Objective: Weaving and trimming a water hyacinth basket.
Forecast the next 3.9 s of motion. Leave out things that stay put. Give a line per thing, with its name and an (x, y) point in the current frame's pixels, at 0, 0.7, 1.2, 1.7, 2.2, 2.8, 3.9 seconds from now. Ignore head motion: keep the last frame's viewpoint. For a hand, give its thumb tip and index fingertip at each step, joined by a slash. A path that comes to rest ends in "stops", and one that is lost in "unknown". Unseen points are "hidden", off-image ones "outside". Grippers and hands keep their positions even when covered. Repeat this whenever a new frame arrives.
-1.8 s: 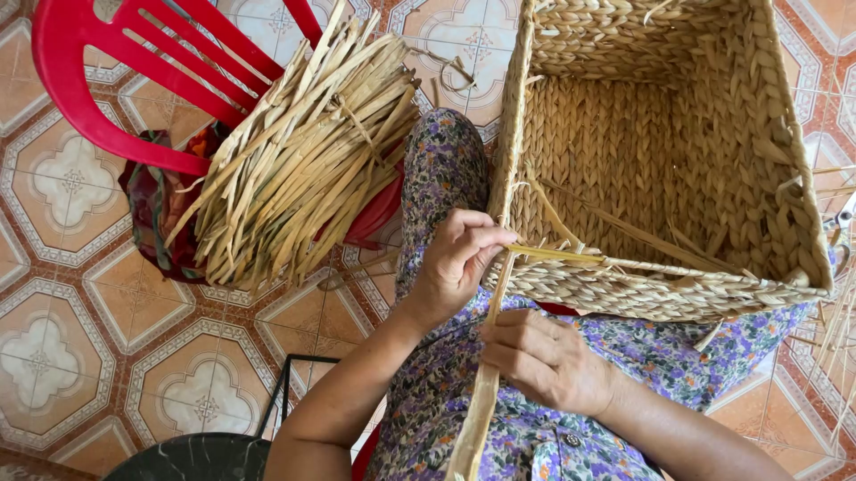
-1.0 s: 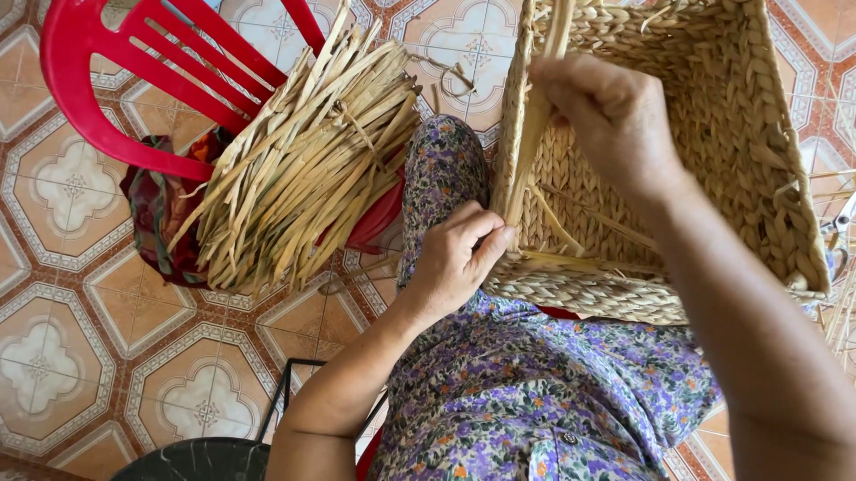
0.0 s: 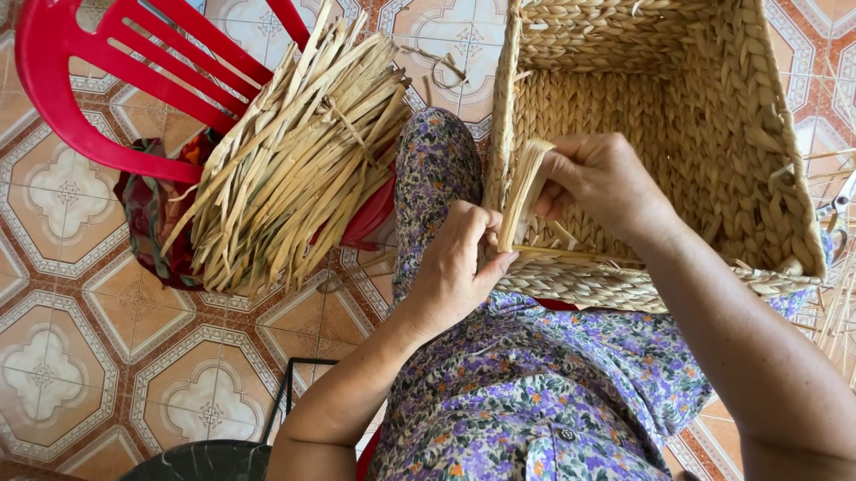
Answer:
flat dried water hyacinth strip: (531, 163) (524, 208) (552, 377) (614, 277) (566, 120) (568, 173) (541, 219)
left hand: (517, 255)/(499, 228) (512, 247)/(504, 242) (511, 246)/(504, 240) (510, 270)/(521, 250) (527, 263)/(528, 244) (531, 269)/(518, 252) (516, 263)/(504, 262)
right hand: (541, 156)/(526, 170) (519, 276)/(516, 260) (538, 325)/(500, 303) (565, 269)/(556, 258) (587, 123)/(554, 99) (584, 153)/(564, 155) (548, 289)/(540, 278)

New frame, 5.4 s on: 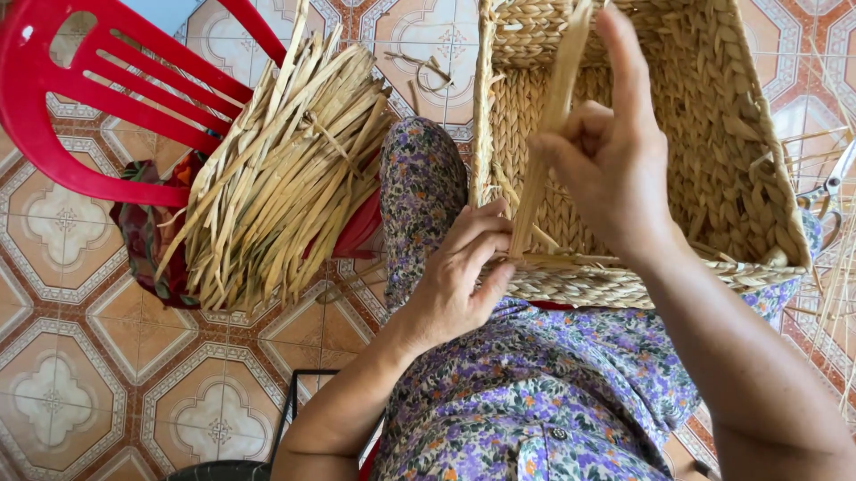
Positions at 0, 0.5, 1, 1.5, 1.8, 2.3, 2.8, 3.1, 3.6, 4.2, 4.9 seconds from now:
flat dried water hyacinth strip: (554, 118) (534, 186) (516, 199) (507, 218) (519, 222) (520, 339) (590, 357) (557, 293) (541, 195) (530, 210) (514, 236)
left hand: (516, 266)/(514, 252) (518, 266)/(503, 256) (524, 270)/(497, 249) (512, 255)/(498, 255) (518, 248)/(499, 252) (517, 250)/(498, 242) (514, 270)/(520, 262) (515, 273)/(516, 256) (523, 273)/(513, 252) (530, 268)/(506, 240) (519, 275)/(505, 233)
right hand: (546, 128)/(588, 37) (536, 174)/(532, 155) (519, 178)/(509, 183) (523, 230)/(524, 227) (520, 297)/(523, 273) (550, 321)/(515, 301) (571, 355)/(566, 337) (531, 266)/(532, 263) (560, 164)/(560, 159) (537, 191)/(525, 183) (533, 221)/(531, 216)

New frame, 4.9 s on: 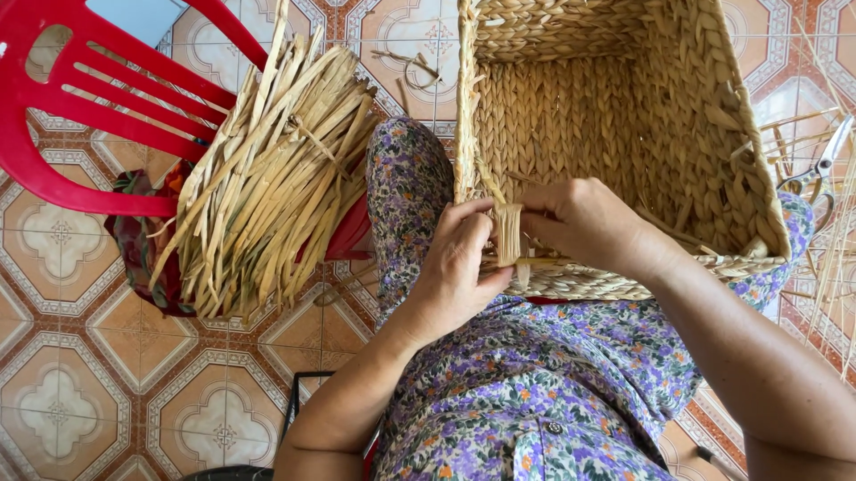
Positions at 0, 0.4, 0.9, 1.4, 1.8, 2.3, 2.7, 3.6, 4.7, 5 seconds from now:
flat dried water hyacinth strip: (508, 232) (525, 227) (546, 305) (601, 329) (560, 351) (535, 192) (531, 216) (523, 226) (580, 299) (594, 302)
left hand: (514, 272)/(498, 230) (509, 253)/(498, 250) (505, 244)/(499, 249) (513, 268)/(511, 256) (503, 257)/(527, 252) (525, 265)/(511, 251) (525, 263)/(504, 246) (523, 256)/(507, 255) (524, 255)/(514, 246) (521, 265)/(532, 261)
right hand: (526, 217)/(524, 212) (534, 296)/(530, 277) (582, 329)/(559, 311) (580, 336)/(568, 312) (551, 333)/(534, 308) (533, 163)/(517, 152) (543, 197)/(527, 185) (553, 233)/(546, 201) (643, 343)/(643, 341) (673, 352)/(677, 350)

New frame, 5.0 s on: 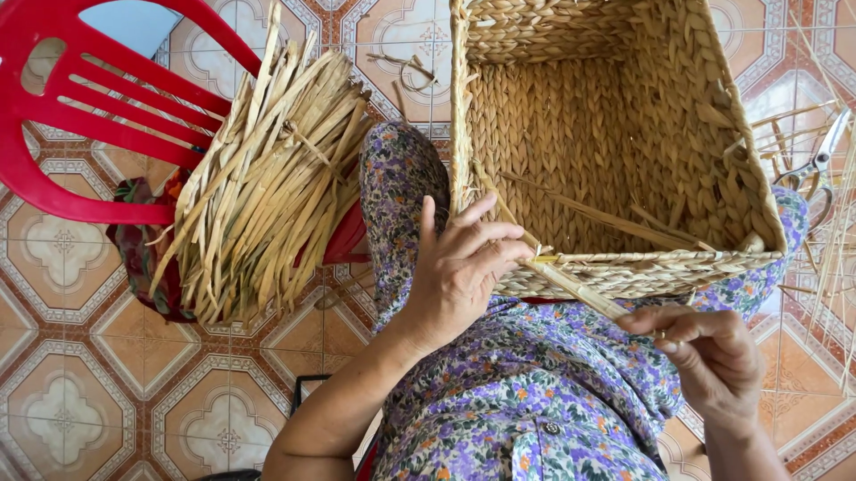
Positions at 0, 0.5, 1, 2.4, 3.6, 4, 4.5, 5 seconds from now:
flat dried water hyacinth strip: (591, 297) (511, 217) (504, 185) (529, 232) (539, 226) (536, 223) (535, 232) (529, 236)
left hand: (516, 262)/(527, 256) (521, 253)/(508, 268) (529, 242)/(520, 251) (521, 261)/(510, 245) (534, 266)/(513, 242) (530, 267)/(506, 237) (532, 266)/(507, 229) (530, 268)/(509, 230)
right hand: (671, 344)/(675, 341) (540, 188)/(549, 164) (527, 226)/(495, 206) (563, 238)/(560, 212) (551, 213)/(536, 199) (544, 213)/(535, 198) (541, 221)/(533, 210) (535, 240)/(524, 218)

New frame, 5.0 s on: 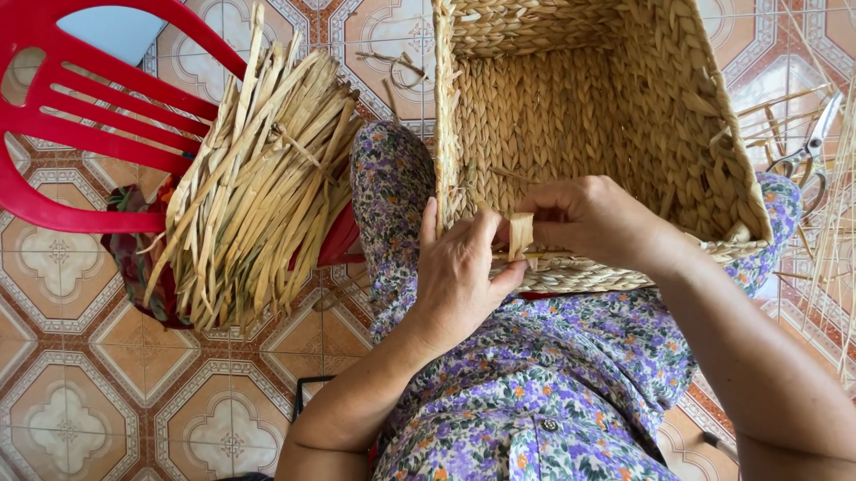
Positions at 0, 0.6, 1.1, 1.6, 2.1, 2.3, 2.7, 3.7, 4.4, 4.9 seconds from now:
flat dried water hyacinth strip: (520, 231) (529, 229) (562, 281) (527, 218) (528, 235) (528, 241) (524, 234) (529, 237) (528, 251) (564, 286)
left hand: (522, 263)/(499, 227) (515, 238)/(504, 245) (520, 263)/(520, 246) (530, 260)/(517, 259) (526, 261)/(507, 239) (522, 259)/(505, 245) (524, 264)/(503, 238) (528, 258)/(511, 244) (529, 253)/(509, 255) (528, 274)/(534, 259)
right hand: (526, 235)/(514, 213) (539, 274)/(527, 263) (599, 316)/(602, 315) (542, 172)/(547, 168) (535, 220)/(525, 209) (536, 227)/(522, 219) (529, 218)/(521, 206) (538, 246)/(532, 236) (524, 283)/(530, 282) (600, 307)/(609, 311)

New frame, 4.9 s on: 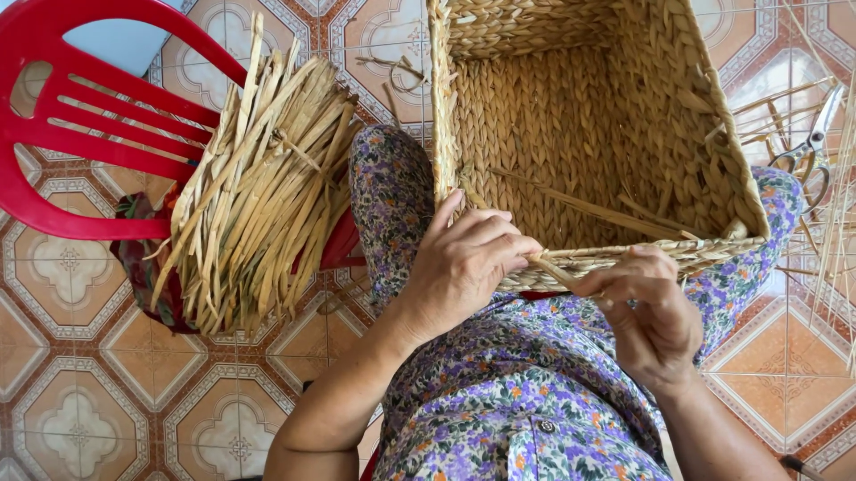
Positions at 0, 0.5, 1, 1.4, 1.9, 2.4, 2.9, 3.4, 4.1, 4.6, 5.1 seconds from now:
rectangular woven water hyacinth basket: (590, 136) (588, 137) (587, 143) (589, 139) (585, 141) (588, 139) (591, 138) (594, 140) (594, 143) (601, 143) (607, 149)
flat dried water hyacinth strip: (562, 275) (551, 226) (554, 231) (559, 250) (555, 252) (555, 250) (560, 246) (560, 245) (555, 242) (554, 244) (565, 248)
left hand: (526, 264)/(532, 249) (543, 245)/(516, 247) (551, 229)/(532, 237) (550, 248)/(544, 237) (517, 248)/(518, 238) (521, 247)/(515, 237) (523, 240)/(514, 233) (522, 232)/(518, 235) (529, 248)/(526, 240) (536, 228)/(542, 238) (529, 230)/(548, 241)
right hand: (598, 295)/(607, 298) (555, 195)/(562, 191) (571, 271)/(574, 224) (562, 259)/(551, 259) (567, 263)/(572, 256) (559, 268)/(570, 253) (573, 257)/(583, 246) (573, 277)/(558, 260) (554, 264)/(566, 262) (556, 255)/(564, 248) (572, 276)/(558, 258)

